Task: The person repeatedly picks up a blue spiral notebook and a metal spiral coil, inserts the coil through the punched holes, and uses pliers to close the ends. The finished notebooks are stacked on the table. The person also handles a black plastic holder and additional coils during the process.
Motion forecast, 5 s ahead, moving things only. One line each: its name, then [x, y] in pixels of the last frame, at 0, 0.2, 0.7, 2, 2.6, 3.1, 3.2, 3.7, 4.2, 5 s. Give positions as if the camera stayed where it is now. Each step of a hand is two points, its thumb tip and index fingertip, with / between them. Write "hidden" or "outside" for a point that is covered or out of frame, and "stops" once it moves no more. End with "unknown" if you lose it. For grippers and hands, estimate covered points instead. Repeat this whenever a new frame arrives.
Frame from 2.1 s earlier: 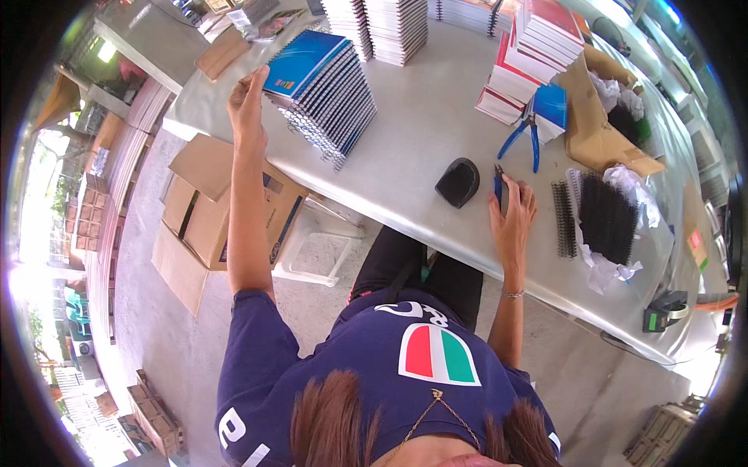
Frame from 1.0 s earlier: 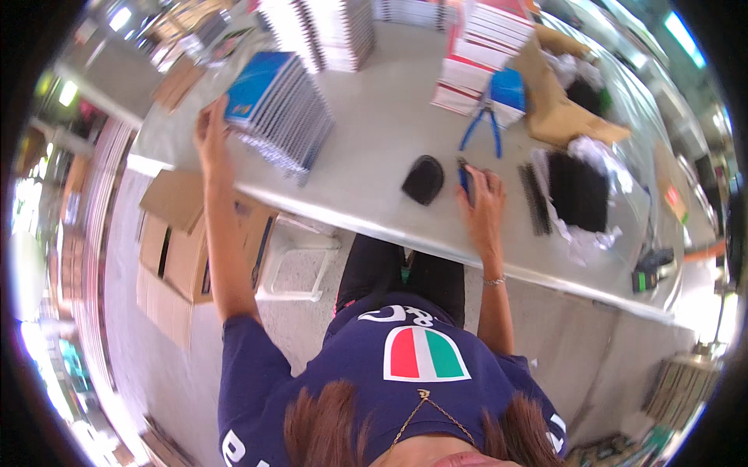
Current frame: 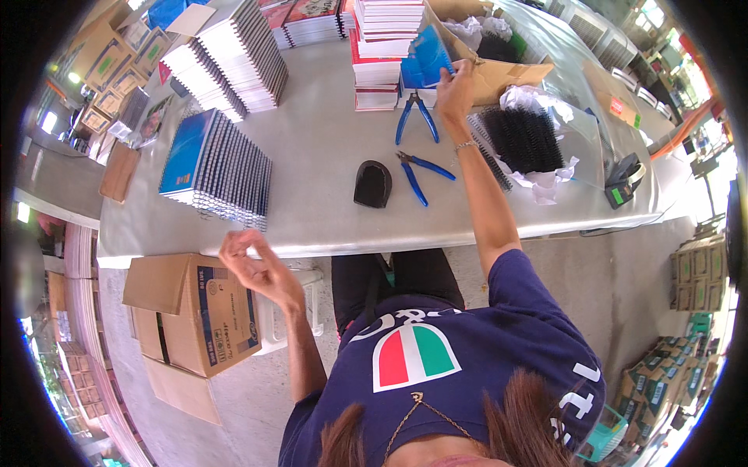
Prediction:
blue notebook: [429, 55] [457, 74] [392, 224] [349, 233] [352, 229] [351, 229] [350, 229] [350, 228] [348, 228] [340, 228]
black spiral coil: hidden hidden hidden [489, 160] [415, 207] [405, 213] [404, 212] [404, 215] [403, 217] [409, 214]
left hand: [255, 236]/[252, 232] [301, 219]/[300, 214] [380, 227]/[384, 213] [389, 230]/[359, 222] [384, 224]/[360, 221] [386, 227]/[361, 220] [386, 227]/[360, 219] [385, 226]/[360, 219] [385, 225]/[359, 217] [363, 223]/[332, 203]
right hand: [439, 71]/[452, 68] [469, 93]/[479, 90] [444, 208]/[447, 199] [508, 172]/[509, 168] [408, 213]/[405, 202] [395, 219]/[387, 207] [395, 218]/[385, 205] [395, 221]/[384, 209] [392, 223]/[386, 210] [374, 225]/[379, 215]

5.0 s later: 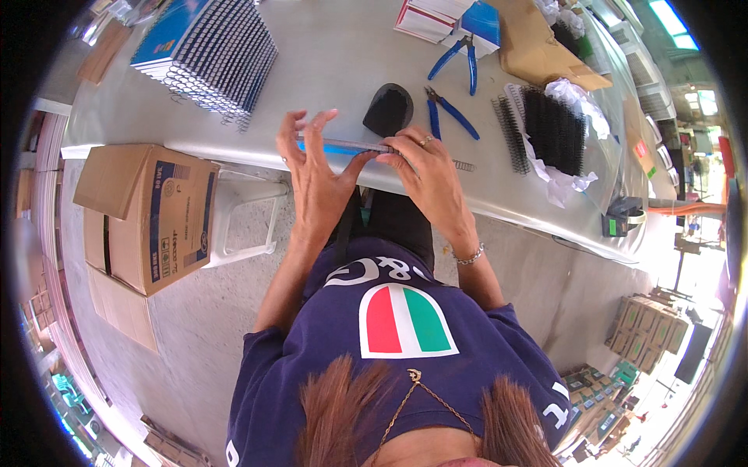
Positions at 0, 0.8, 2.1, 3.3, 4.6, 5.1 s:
blue notebook: [341, 148] [336, 142] [344, 136] [361, 150] [376, 159] [371, 158]
black spiral coil: [425, 158] [406, 183] [415, 185] [416, 191] [431, 192] [411, 188]
black plastic holder: [388, 110] [387, 111] [394, 152] [398, 153] [405, 156] [413, 161]
left hand: [368, 150]/[342, 115] [349, 153]/[321, 115] [368, 159]/[316, 85] [360, 149]/[346, 124] [368, 164]/[361, 138] [358, 160]/[352, 132]
right hand: [382, 157]/[390, 148] [403, 144]/[392, 124] [431, 181]/[428, 171] [416, 165]/[428, 168] [421, 170]/[425, 169] [429, 170]/[423, 167]

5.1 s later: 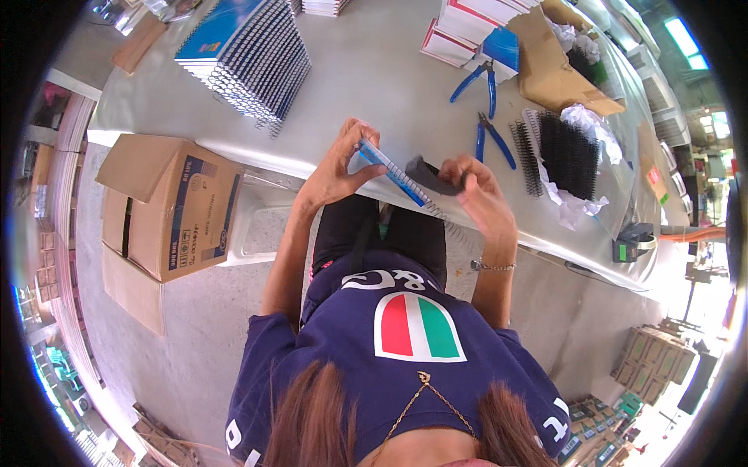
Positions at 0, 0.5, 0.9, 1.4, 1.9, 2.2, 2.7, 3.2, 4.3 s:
blue notebook: [392, 173] [388, 169] [383, 172] [380, 167] [382, 168] [382, 166] [380, 164] [371, 172] [380, 168]
black spiral coil: [428, 203] [419, 203] [416, 201] [412, 196] [410, 190] [406, 182] [401, 173] [385, 174] [393, 162]
black plastic holder: [430, 176] [417, 162] [402, 156] [406, 159] [405, 149] [401, 141] [402, 129] [396, 147] [396, 116]
left hand: [379, 174]/[375, 147] [380, 173]/[373, 129] [374, 170]/[371, 137] [372, 167]/[371, 133] [370, 157]/[369, 124] [368, 155]/[371, 119] [361, 139]/[360, 108] [359, 139]/[360, 109] [363, 141]/[348, 97]
right hand: [444, 185]/[439, 183] [418, 196]/[420, 192] [413, 160]/[412, 164] [404, 174]/[407, 177] [398, 153]/[411, 156] [395, 151]/[406, 150] [407, 100]/[407, 124] [392, 125]/[402, 134] [396, 105]/[399, 128]

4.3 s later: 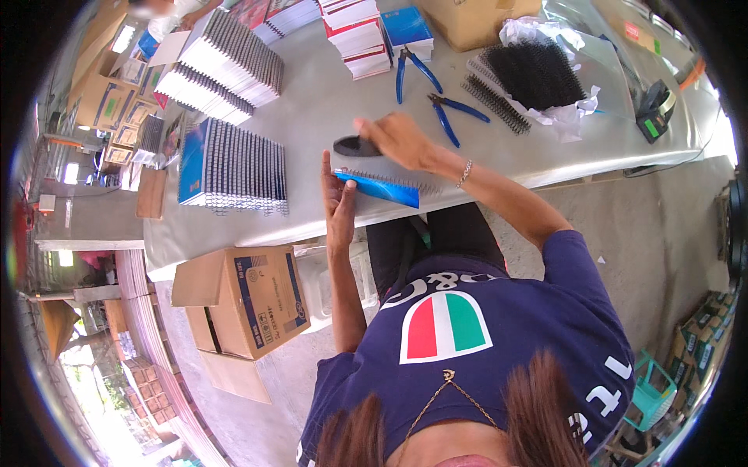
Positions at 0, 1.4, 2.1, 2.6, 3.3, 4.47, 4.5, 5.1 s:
blue notebook: [381, 190] [380, 158] [380, 141] [376, 140] [375, 142] [367, 154] [357, 156] [138, 143]
black spiral coil: [388, 180] [376, 137] [373, 133] [366, 133] [362, 137] [359, 148] [352, 148] hidden
black plastic holder: [356, 146] [368, 119] stops
blue-handled cutting pliers: [450, 112] [459, 128] [398, 150] [396, 149] [384, 163] [391, 193] [398, 184] [445, 131]
left hand: [351, 178]/[324, 150] [350, 175]/[342, 172] [352, 167]/[351, 169] [349, 163]/[347, 168] [351, 168]/[345, 163] [346, 183]/[338, 174] [343, 181]/[332, 173] [108, 166]/[111, 145]
right hand: [354, 136]/[376, 150] [452, 134]/[454, 112] [384, 164]/[384, 144] [389, 156]/[382, 143] [374, 193]/[382, 152] [399, 202]/[393, 190] [404, 203]/[400, 177] [451, 147]/[457, 115]

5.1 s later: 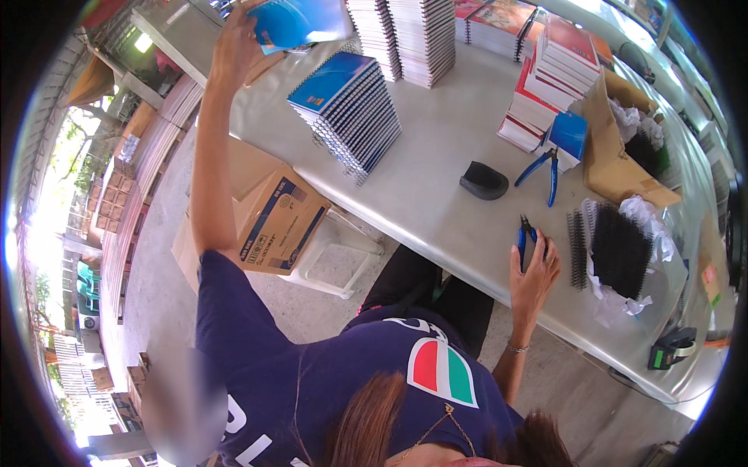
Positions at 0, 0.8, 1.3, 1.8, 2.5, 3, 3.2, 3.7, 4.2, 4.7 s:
blue notebook: [294, 21] [334, 84] [325, 79] stops
blue notebook: [568, 133] [568, 133] [568, 133] [568, 133] [574, 126] [515, 233] [494, 232] [450, 218] stops
left hand: [250, 13]/outside [370, 55]/[385, 68] [367, 55]/[379, 68] [388, 66]/[416, 62] [473, 244]/[487, 246] [503, 223]/[529, 209] [475, 227]/[487, 224] [452, 226]/[456, 214] [481, 247]/[460, 218] [478, 239]/[461, 220]
right hand: [517, 250]/[542, 231] [517, 251]/[541, 231] [516, 252]/[540, 233] [582, 154]/[577, 166] [577, 144]/[591, 144] [527, 249]/[532, 238] [554, 261]/[562, 252] [566, 273]/[579, 264] [577, 271]/[587, 268] [581, 274]/[588, 271]

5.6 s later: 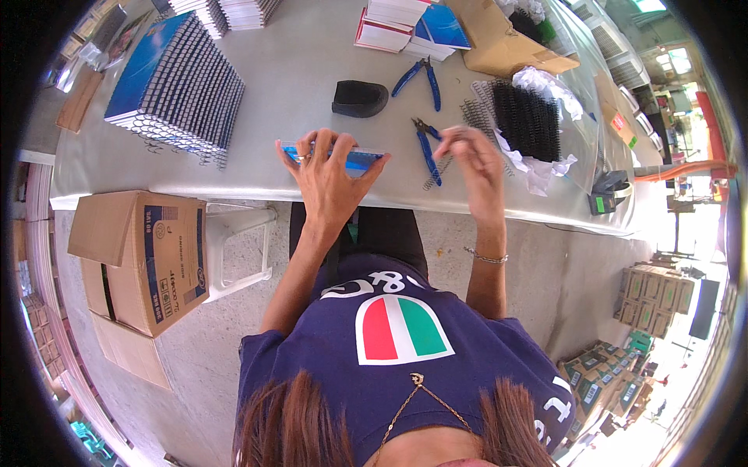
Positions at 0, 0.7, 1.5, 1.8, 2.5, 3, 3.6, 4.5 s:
blue notebook: [339, 158] [340, 157] [340, 156] [337, 153] [324, 165] [330, 163] [349, 164] [352, 170]
black spiral coil: [442, 167] [406, 152] [423, 153] [418, 156] [411, 190] [409, 189] [409, 187] [388, 184]
black plastic holder: [359, 98] [359, 98] [359, 98] [359, 98] [397, 150] [392, 165] [393, 169] [382, 164]
left hand: [382, 161]/[353, 149] [382, 160]/[353, 148] [360, 154]/[341, 129] [347, 156]/[314, 130] [348, 177]/[287, 122] [351, 176]/[289, 120] [355, 170]/[323, 132] [345, 169]/[333, 142]
right hand: [443, 149]/[445, 132] [401, 155]/[398, 148] [388, 151]/[392, 145] [383, 155]/[383, 148] [407, 150]/[402, 157] [399, 177]/[401, 174] [411, 180]/[415, 174] [408, 168]/[400, 168]

